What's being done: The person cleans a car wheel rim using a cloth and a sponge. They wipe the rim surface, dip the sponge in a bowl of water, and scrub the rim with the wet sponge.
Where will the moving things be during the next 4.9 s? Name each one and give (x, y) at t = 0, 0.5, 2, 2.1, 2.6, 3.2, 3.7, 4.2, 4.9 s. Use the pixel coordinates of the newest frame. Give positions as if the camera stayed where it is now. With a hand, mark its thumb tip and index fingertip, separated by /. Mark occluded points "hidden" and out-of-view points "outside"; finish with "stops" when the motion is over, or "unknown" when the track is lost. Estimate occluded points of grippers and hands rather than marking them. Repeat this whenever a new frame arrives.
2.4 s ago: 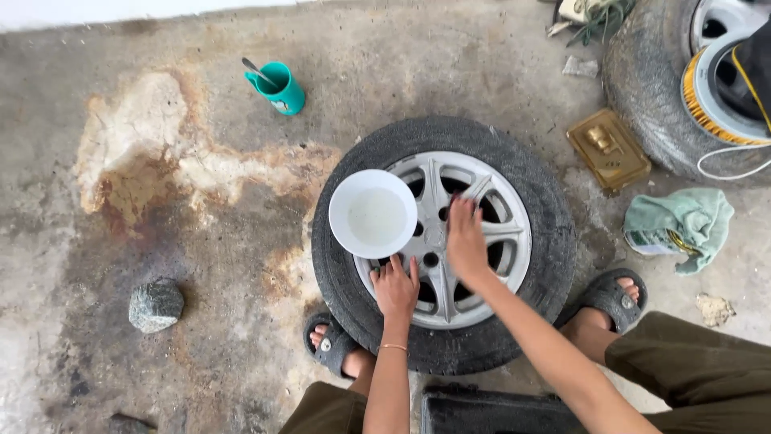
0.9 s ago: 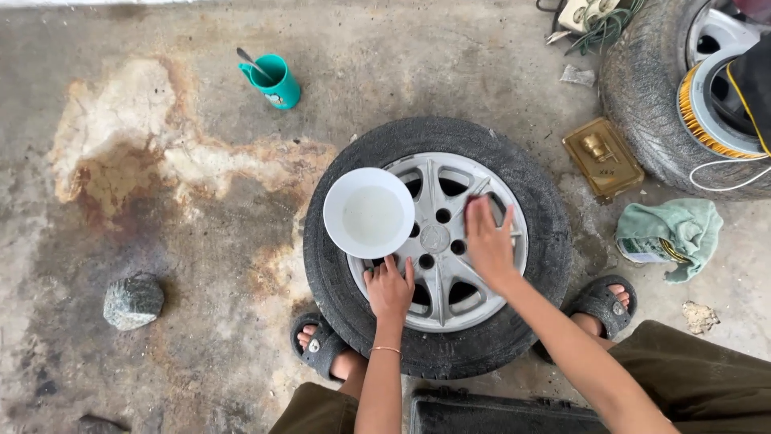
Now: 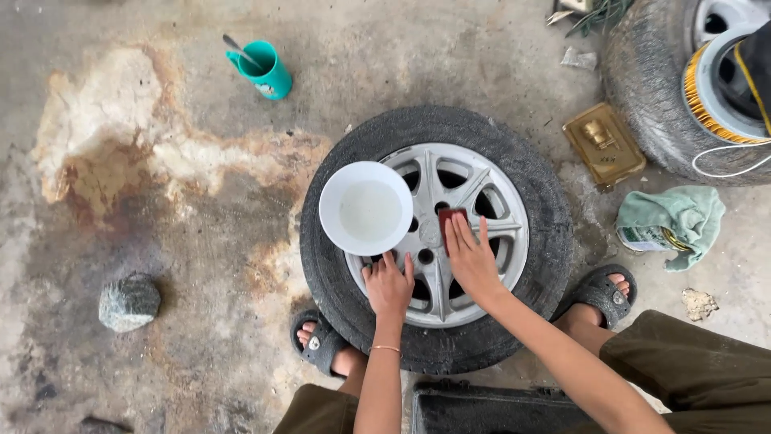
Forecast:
dark red scrubbing sponge: (453, 227) (483, 225) (475, 203) (455, 227) (467, 194) (462, 207) (482, 178) (479, 187) (438, 216)
right hand: (463, 245)/(450, 217) (482, 249)/(472, 222) (467, 225)/(471, 194) (462, 244)/(453, 214) (464, 223)/(468, 191) (456, 223)/(465, 197) (470, 196)/(482, 177) (469, 202)/(479, 183) (439, 240)/(433, 209)

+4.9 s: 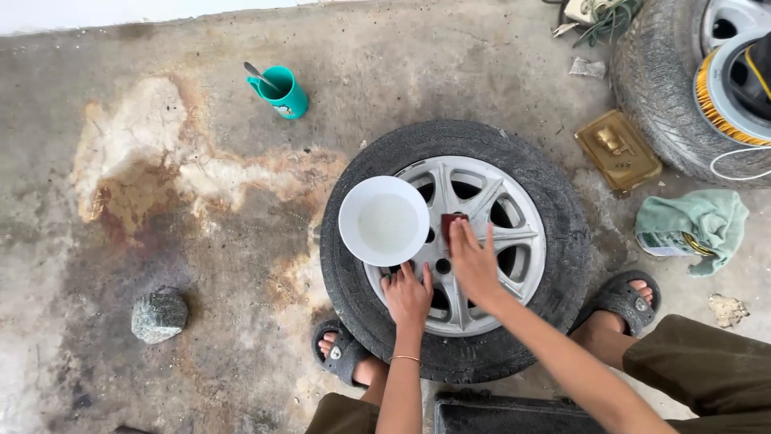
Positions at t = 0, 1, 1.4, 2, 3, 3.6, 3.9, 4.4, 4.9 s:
dark red scrubbing sponge: (454, 229) (466, 215) (462, 215) (482, 226) (462, 243) (455, 229) (455, 253) (449, 227) (455, 247)
right hand: (456, 252)/(449, 222) (474, 235)/(460, 210) (465, 236)/(457, 213) (484, 248)/(479, 220) (469, 264)/(457, 240) (444, 250)/(448, 227) (449, 276)/(448, 253) (436, 255)/(440, 232) (445, 261)/(451, 237)

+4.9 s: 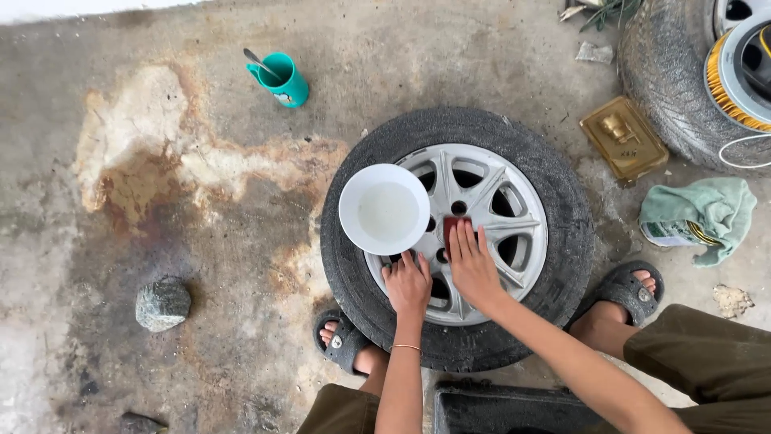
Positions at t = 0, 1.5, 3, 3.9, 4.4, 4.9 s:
dark red scrubbing sponge: (457, 233) (485, 196) (495, 180) (483, 197) (466, 228) (483, 208)
right hand: (446, 247)/(452, 223) (474, 210)/(487, 189) (483, 197)/(498, 177) (474, 219)/(484, 193) (479, 246)/(465, 219) (482, 235)/(475, 207)

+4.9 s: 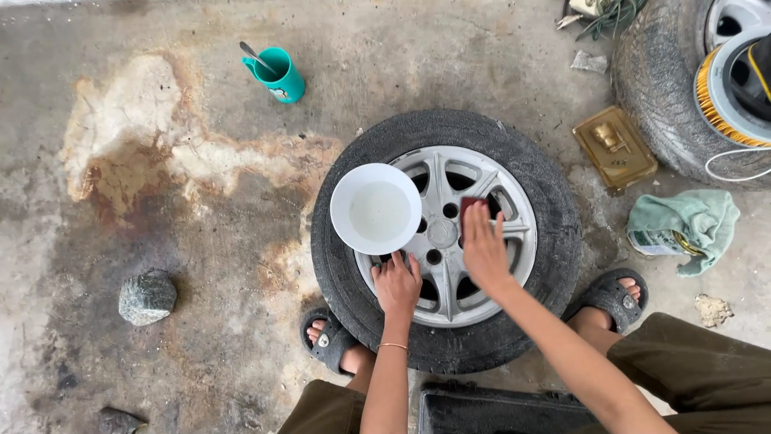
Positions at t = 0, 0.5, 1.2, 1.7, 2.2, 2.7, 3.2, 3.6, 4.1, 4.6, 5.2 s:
dark red scrubbing sponge: (473, 212) (462, 233) (500, 224) (495, 221) (502, 197) (477, 224) (453, 222) (457, 225) (462, 231) (477, 204) (467, 225)
right hand: (472, 239)/(465, 210) (475, 256)/(456, 232) (481, 237)/(490, 221) (475, 236)/(481, 218) (491, 214)/(484, 201) (491, 254)/(467, 223) (463, 265)/(444, 222) (465, 266)/(451, 224) (446, 260)/(459, 222) (443, 223)/(475, 196) (440, 242)/(467, 209)

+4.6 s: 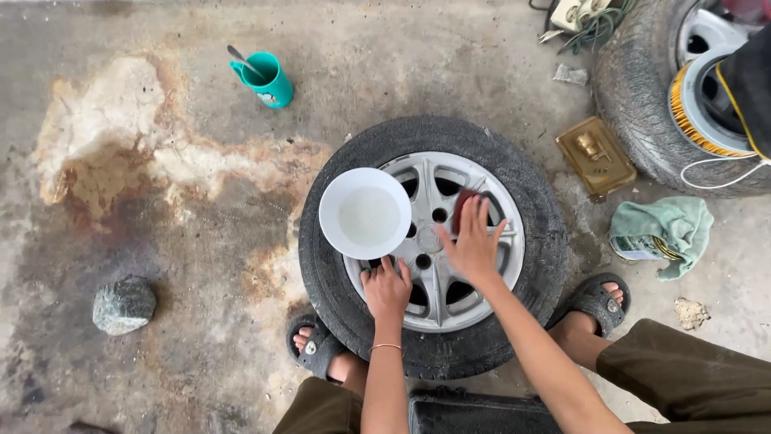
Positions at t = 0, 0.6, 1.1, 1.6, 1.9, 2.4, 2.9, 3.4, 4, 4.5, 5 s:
dark red scrubbing sponge: (465, 207) (455, 228) (466, 200) (456, 216) (460, 205) (444, 236) (448, 217) (441, 239) (435, 198) (371, 212) (481, 187)
right hand: (432, 226)/(463, 200) (429, 245)/(455, 212) (433, 230)/(462, 197) (427, 236)/(459, 204) (425, 233)/(459, 200) (418, 270)/(446, 222) (414, 254)/(446, 212) (421, 267)/(437, 231) (446, 192)/(433, 184) (391, 224)/(370, 219) (470, 201)/(475, 188)

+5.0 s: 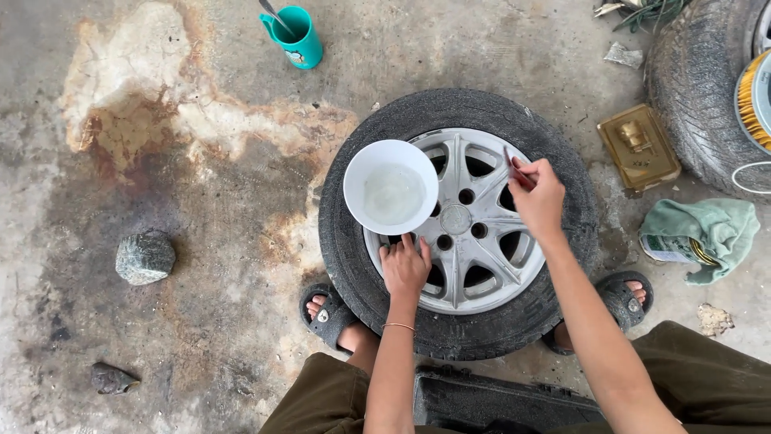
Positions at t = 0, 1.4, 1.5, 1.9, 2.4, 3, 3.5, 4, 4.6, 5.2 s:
white bowl: (390, 187) (390, 187) (390, 187) (390, 187) (393, 188) (423, 155) (438, 143) stops
dark red scrubbing sponge: (517, 171) (490, 194) (503, 178) (490, 182) (490, 212) (490, 210) (487, 210) (490, 209) (492, 207) (499, 188)
left hand: (422, 240)/(410, 243) (421, 237)/(410, 243) (420, 235)/(410, 242) (414, 239)/(407, 242) (371, 211)/(362, 212) (396, 183)/(398, 184) (411, 169)/(413, 172) (406, 177)/(403, 179) (402, 180)/(404, 185) (413, 221)/(389, 201)
right hand: (503, 185)/(510, 172) (490, 222)/(489, 188) (491, 212)/(498, 179) (485, 212)/(488, 178) (492, 240)/(485, 208) (490, 241)/(486, 209) (482, 236)/(481, 210) (482, 237)/(481, 207) (486, 233)/(487, 203) (479, 211)/(492, 188)

